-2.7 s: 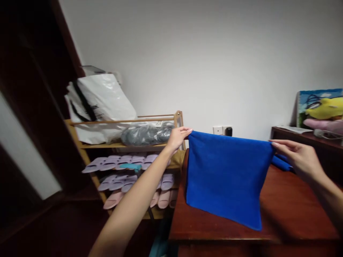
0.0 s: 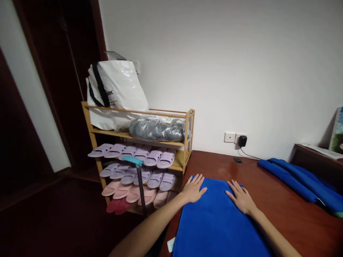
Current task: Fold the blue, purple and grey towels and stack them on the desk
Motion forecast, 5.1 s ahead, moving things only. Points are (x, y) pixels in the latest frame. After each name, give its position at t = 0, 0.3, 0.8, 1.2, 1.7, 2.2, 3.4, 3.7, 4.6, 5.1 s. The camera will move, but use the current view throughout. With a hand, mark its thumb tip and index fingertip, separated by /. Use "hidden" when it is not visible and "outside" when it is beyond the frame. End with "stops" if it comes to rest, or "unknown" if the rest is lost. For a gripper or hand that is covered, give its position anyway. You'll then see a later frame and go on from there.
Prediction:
blue towel: (219, 220) (217, 223) (218, 217) (216, 222) (217, 200) (212, 181) (212, 171) stops
blue towel: (288, 181) (288, 181) (288, 181) (288, 181) (288, 181) (288, 181) (288, 181) (291, 171) outside outside
left hand: (206, 188)/(205, 177) (208, 193)/(206, 180) (210, 240)/(213, 211) (211, 240)/(214, 212) (211, 225)/(212, 203) (207, 201)/(208, 187) (204, 185)/(203, 176) (203, 183)/(202, 175) outside/(250, 240) outside
right hand: (228, 191)/(229, 182) (229, 196)/(232, 183) (234, 234)/(234, 210) (231, 235)/(230, 209) (226, 218)/(228, 200) (218, 200)/(220, 187) (288, 193)/(295, 185) (294, 195)/(299, 193) unknown

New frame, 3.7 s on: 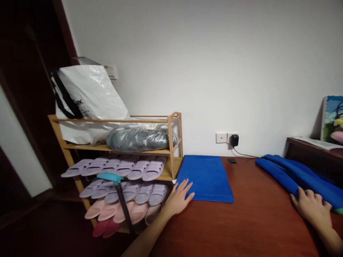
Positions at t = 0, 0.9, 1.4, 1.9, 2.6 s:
blue towel: (284, 180) outside outside outside outside
left hand: (194, 195)/(194, 184) outside outside (175, 247)/(191, 236) outside

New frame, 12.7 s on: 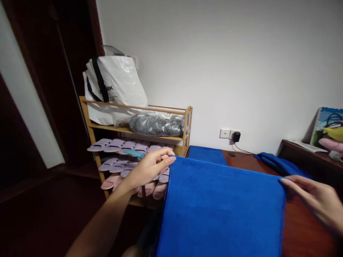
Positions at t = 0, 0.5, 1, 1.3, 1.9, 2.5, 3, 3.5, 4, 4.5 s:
blue towel: (207, 155) (207, 155) (207, 155) (207, 155) (210, 162) (210, 174) (210, 178) stops
blue towel: (224, 213) (215, 206) (213, 206) (213, 209) (217, 223) (218, 233) (213, 235) (214, 229) (219, 226) (215, 225)
left hand: (176, 158)/(172, 165) (191, 161)/(189, 163) (206, 174)/(204, 166) (206, 175)/(203, 168) unknown
right hand: (286, 187)/(284, 186) (239, 171)/(242, 172) (217, 175)/(218, 169) (219, 176)/(219, 170) (220, 181)/(220, 174) (223, 199)/(224, 187) (238, 212)/(234, 199) (242, 210)/(246, 212) (249, 206)/(251, 213) (243, 210)/(242, 211)

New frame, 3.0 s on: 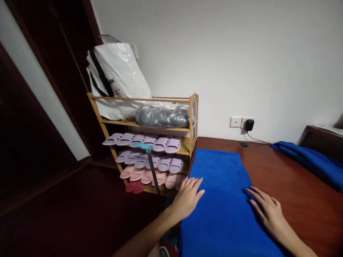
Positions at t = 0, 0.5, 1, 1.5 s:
blue towel: (225, 227) (225, 220) (231, 219) (226, 216)
left hand: (204, 192)/(205, 181) (196, 196)/(194, 187) (195, 186)/(192, 183) (194, 187)/(194, 187)
right hand: (252, 205)/(247, 190) (256, 203)/(261, 205) (266, 200)/(268, 206) (258, 203)/(257, 203)

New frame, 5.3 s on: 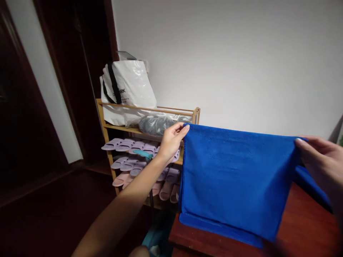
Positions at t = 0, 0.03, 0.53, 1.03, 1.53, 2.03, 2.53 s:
blue towel: (236, 182) (234, 181) (221, 182) (217, 180) (213, 186) (215, 188) (217, 189)
left hand: (192, 128)/(191, 130) (193, 129)/(191, 130) (199, 138)/(199, 141) (202, 142)/(201, 141) (209, 159)/(208, 152) (210, 164)/(208, 159) (208, 210)/(212, 190)
right hand: (295, 144)/(291, 141) (289, 142)/(285, 140) (251, 148)/(250, 149) (240, 153)/(240, 154) (229, 163)/(230, 160) (226, 169)/(228, 165) (221, 214)/(219, 196)

